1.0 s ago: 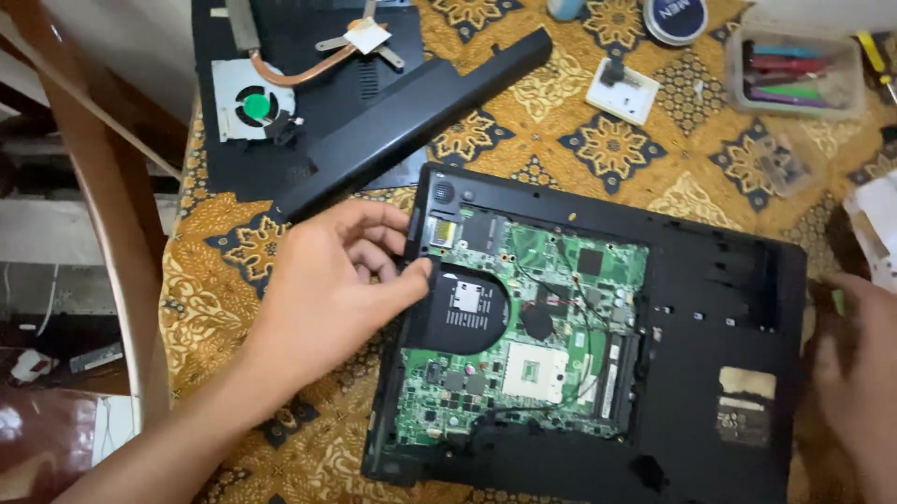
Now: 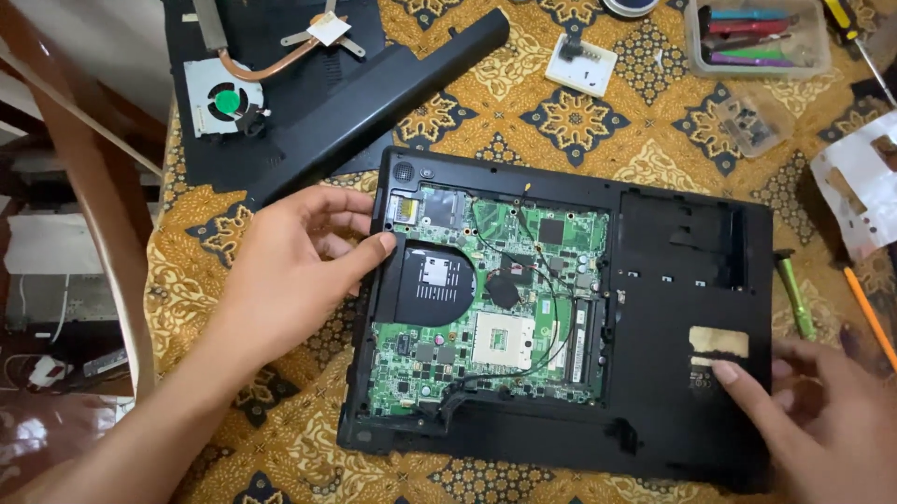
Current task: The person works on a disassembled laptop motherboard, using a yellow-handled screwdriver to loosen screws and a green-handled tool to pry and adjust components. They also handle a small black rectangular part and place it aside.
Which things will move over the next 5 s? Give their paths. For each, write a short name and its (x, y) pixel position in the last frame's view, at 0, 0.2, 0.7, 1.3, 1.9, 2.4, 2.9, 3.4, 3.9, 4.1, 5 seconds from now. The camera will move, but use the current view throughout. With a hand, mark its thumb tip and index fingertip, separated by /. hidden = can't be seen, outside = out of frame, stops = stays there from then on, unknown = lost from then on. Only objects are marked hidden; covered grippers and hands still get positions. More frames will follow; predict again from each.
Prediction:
black laptop with exposed green motherboard: (558, 319) (561, 319) (570, 319) (596, 304) (575, 309) (569, 312) (556, 319) (561, 325) (559, 327) (558, 325) (540, 321)
left hand: (387, 239)/(375, 210) (389, 237)/(376, 207) (379, 237)/(369, 207) (373, 244)/(356, 191) (349, 260)/(313, 192) (379, 253)/(366, 189) (409, 404)/(408, 410) (417, 402)/(413, 418) (401, 409)/(371, 427) (402, 410)/(379, 427) (380, 474)/(359, 396)
right hand: (719, 365)/(770, 340) (733, 360)/(762, 354) (754, 348)/(789, 344) (801, 367)/(837, 353) unknown

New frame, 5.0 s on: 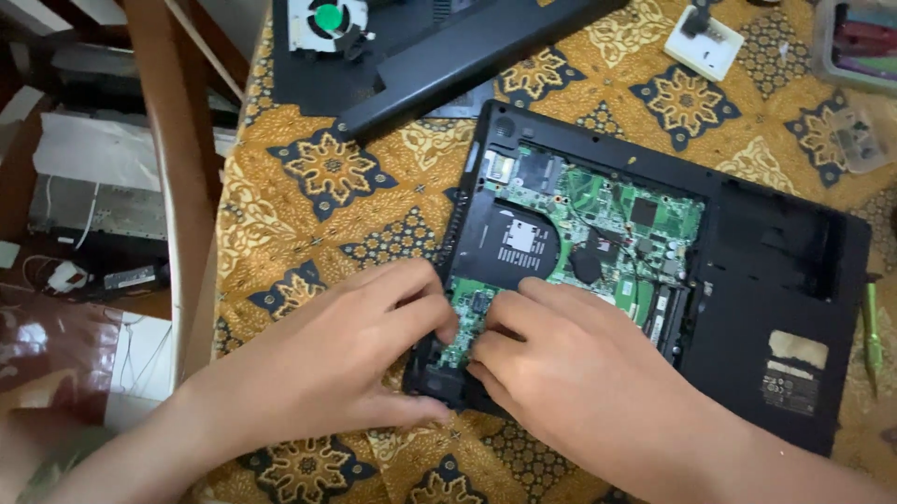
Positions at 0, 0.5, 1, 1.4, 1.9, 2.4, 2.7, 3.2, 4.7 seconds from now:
left hand: (448, 423)/(438, 343) (446, 420)/(434, 336) (445, 420)/(429, 340) (481, 415)/(483, 344) (447, 349)/(436, 332) (444, 407)/(443, 331) (436, 422)/(443, 335) (437, 421)/(449, 330) (467, 263)/(441, 272)
right hand: (475, 355)/(504, 374) (511, 369)/(511, 367) (486, 372)/(496, 369) (528, 365)/(515, 347) (501, 375)/(500, 372) (510, 371)/(526, 377) (500, 363)/(520, 382) (499, 360)/(520, 380) (787, 357)/(849, 376)

